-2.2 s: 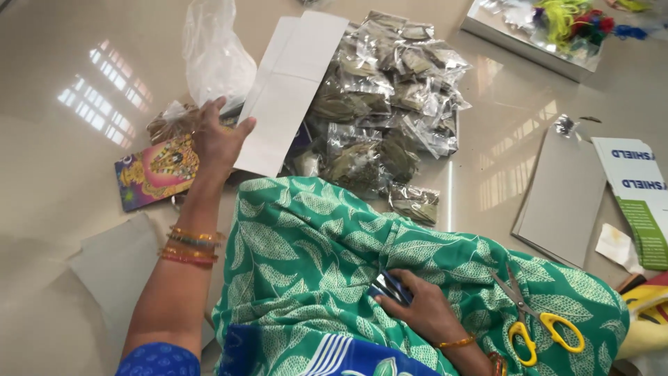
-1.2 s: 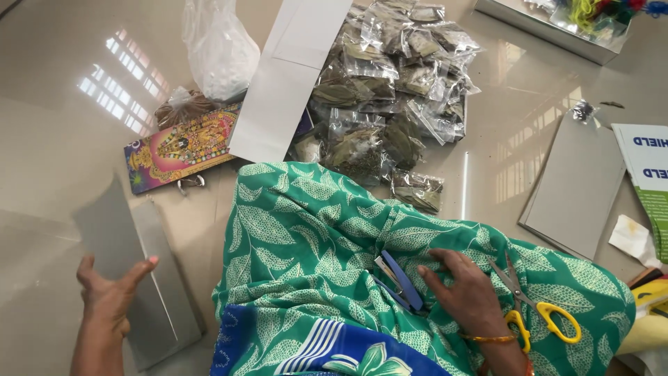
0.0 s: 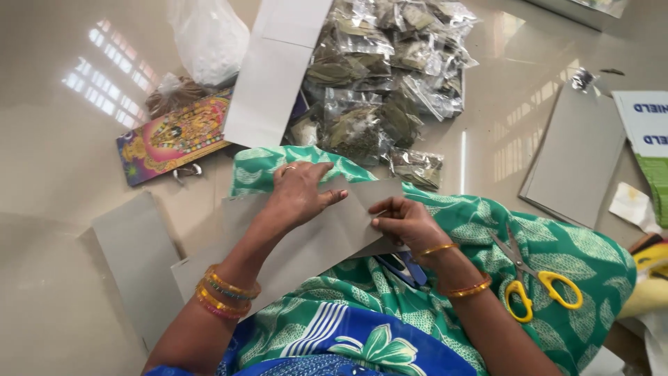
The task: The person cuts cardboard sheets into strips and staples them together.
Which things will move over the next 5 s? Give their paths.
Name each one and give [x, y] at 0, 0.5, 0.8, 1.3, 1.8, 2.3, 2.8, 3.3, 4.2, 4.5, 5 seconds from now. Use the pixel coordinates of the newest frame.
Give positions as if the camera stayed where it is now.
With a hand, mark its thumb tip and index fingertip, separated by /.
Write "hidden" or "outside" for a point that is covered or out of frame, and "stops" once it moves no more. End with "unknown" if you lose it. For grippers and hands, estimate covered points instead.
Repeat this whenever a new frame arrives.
yellow-handled scissors: [528, 273] [527, 274] [539, 290] [487, 295] [477, 271] [485, 264] [491, 260] [494, 255] [492, 244] [537, 279] [591, 298]
grey-white cardboard sheet: [287, 254] [384, 245] [395, 243] [396, 204] [394, 206] [400, 211] [404, 213] [404, 221] [394, 246] [379, 233] [340, 221]
left hand: [343, 197]/[327, 168] [357, 221]/[347, 206] [418, 213]/[415, 205] [398, 155]/[397, 155] [402, 156]/[402, 153] [410, 159]/[409, 157] [415, 164]/[415, 159] [421, 172]/[420, 166] [435, 199]/[433, 194] [407, 180]/[408, 176] [360, 168]/[357, 165]
right hand: [377, 222]/[374, 210] [528, 306]/[554, 290] [526, 330]/[566, 300] [493, 323]/[484, 306] [477, 286]/[466, 284] [486, 274]/[473, 279] [486, 272]/[481, 280] [489, 267]/[486, 277] [487, 247]/[476, 255] [523, 277]/[516, 273] [580, 319]/[601, 318]

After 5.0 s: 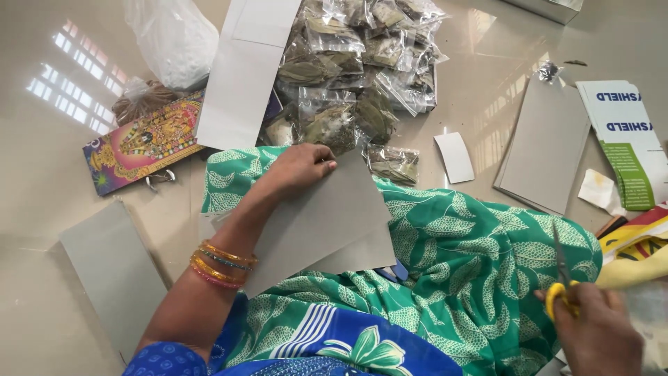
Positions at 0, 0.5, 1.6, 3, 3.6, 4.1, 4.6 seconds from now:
grey-white cardboard sheet: [313, 221] [301, 143] [476, 164] [428, 194] [419, 191] stops
grey-white cardboard sheet: [355, 253] [355, 253] [279, 134] [283, 216] [280, 220] stops
left hand: [335, 166]/[332, 163] [291, 148]/[311, 126] [231, 64]/[243, 47] [344, 162]/[344, 169] [353, 183]/[350, 174] [354, 181]/[345, 179] [355, 181]/[345, 180]
right hand: [554, 302]/[572, 300] [423, 230]/[410, 216] [526, 226]/[527, 205] [493, 208]/[501, 191] [475, 197]/[484, 182] [477, 191]/[485, 177] [476, 190]/[485, 176]

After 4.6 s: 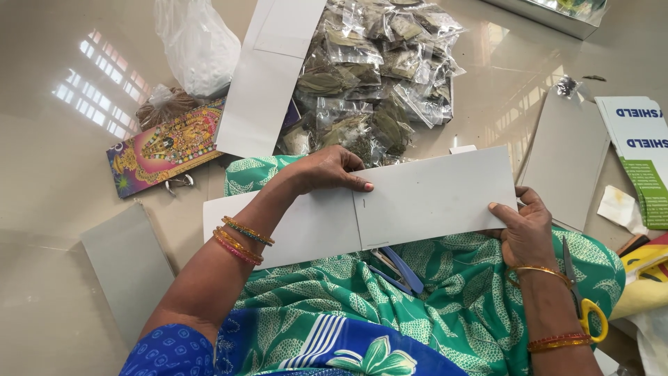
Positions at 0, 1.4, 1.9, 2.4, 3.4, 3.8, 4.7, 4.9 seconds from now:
blue stapler: [397, 270] [397, 270] [397, 270] [397, 270] [381, 254] [428, 229] [444, 249] [425, 203]
grey-white cardboard sheet: [434, 198] [436, 204] [438, 205] [440, 205] [439, 81] [463, 109] [457, 171] [478, 177]
grey-white cardboard sheet: [294, 227] [295, 230] [296, 229] [296, 230] [307, 228] [316, 238] [238, 247] [260, 226]
left hand: [371, 190]/[360, 189] [369, 197]/[363, 186] [370, 198]/[364, 185] [372, 198]/[364, 187] [346, 128]/[347, 120] [372, 151]/[370, 145] [386, 192]/[383, 190] [406, 214]/[399, 221]
right hand: [493, 203]/[503, 188] [497, 210]/[504, 195] [498, 211]/[506, 196] [499, 209]/[506, 196] [376, 275]/[385, 245] [422, 215]/[410, 213] [431, 271]/[440, 228] [439, 214]/[429, 172]

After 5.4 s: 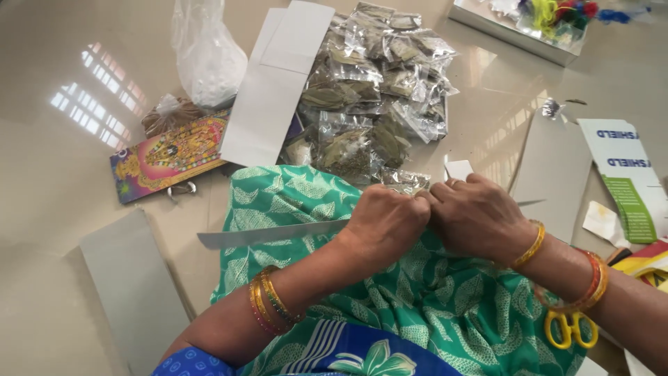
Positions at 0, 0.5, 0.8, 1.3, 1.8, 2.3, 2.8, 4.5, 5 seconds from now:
blue stapler: [445, 217] [459, 226] [463, 219] [448, 212] [440, 213] [429, 250] [424, 272] [398, 259] [415, 264]
grey-white cardboard sheet: [527, 203] [492, 92] [499, 90] [507, 123] [534, 109] [441, 127] outside [304, 29] [304, 29]
grey-white cardboard sheet: [282, 233] [351, 237] [348, 241] [351, 249] [332, 253] [317, 244] [271, 98] [272, 109] [272, 109]
left hand: [414, 212]/[410, 216] [383, 149]/[382, 151] [383, 148]/[378, 152] [407, 169]/[401, 160] [416, 198]/[412, 184] [342, 208]/[349, 180] [274, 67]/[270, 55] unknown
right hand: [432, 215]/[430, 197] [463, 212]/[446, 199] [461, 206]/[441, 199] [440, 199]/[437, 188] [427, 205]/[430, 190] [416, 251]/[424, 242] [411, 279]/[429, 261] [392, 275]/[401, 243] [421, 228]/[438, 196]

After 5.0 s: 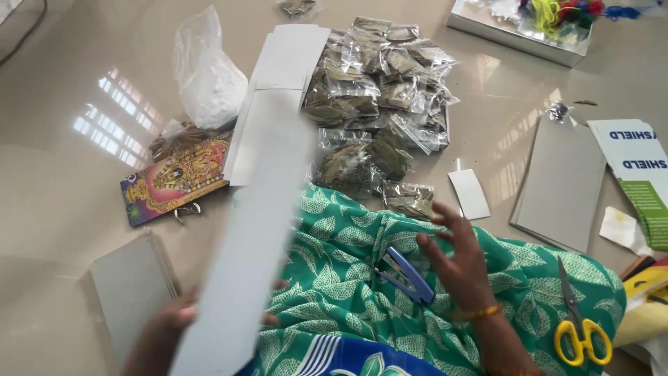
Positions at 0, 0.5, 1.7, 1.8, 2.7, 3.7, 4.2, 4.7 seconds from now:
yellow-handled scissors: [575, 317] [575, 317] [575, 317] [575, 317] [575, 317] [592, 337] [471, 294] [470, 288]
grey-white cardboard sheet: [250, 240] [316, 271] [408, 188] [404, 117] [381, 290] [373, 239] [374, 240] [372, 235]
grey-white cardboard sheet: hidden [305, 264] [218, 275] stops
left hand: [193, 317]/[244, 263] [246, 274]/[300, 288] [374, 189]/[366, 185] [362, 145]/[359, 145] [386, 248]/[374, 236] [358, 206]/[363, 195] [356, 202]/[363, 195] [361, 199]/[366, 185]
right hand: [419, 238]/[435, 204] [399, 246]/[414, 211] [526, 234]/[519, 218] [518, 240]/[503, 222] [496, 285]/[492, 266] [578, 354]/[580, 346] [477, 317]/[469, 314] [468, 307]/[468, 305]

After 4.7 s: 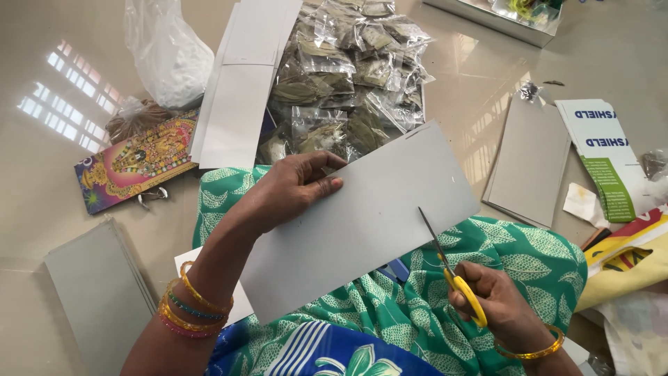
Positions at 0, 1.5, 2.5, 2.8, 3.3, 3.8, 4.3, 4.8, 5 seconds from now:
yellow-handled scissors: [452, 275] [447, 255] [428, 260] [437, 279] [447, 271] [440, 269] [500, 258] [584, 321] [375, 233]
grey-white cardboard sheet: [355, 221] [348, 259] [341, 240] [336, 275] [344, 287] [342, 287] [307, 235] [279, 107] [147, 77]
small grey-white cardboard piece: hidden [448, 199] [435, 199] [433, 209] [437, 219] [441, 240] [465, 249] hidden hidden
left hand: [344, 185]/[349, 171] [380, 209]/[386, 187] [381, 184]/[383, 197] [382, 194]/[366, 204] [392, 211]/[382, 220] [382, 211]/[379, 219] [333, 175]/[324, 179] [204, 61]/[216, 67] [71, 102]/[88, 83]
right hand: [450, 293]/[450, 291] [446, 265]/[442, 272] [442, 256]/[422, 270] [436, 264]/[417, 282] [425, 292]/[422, 291] [439, 271]/[425, 268] [493, 265]/[513, 248] [527, 311]/[535, 282] [373, 253]/[381, 226]

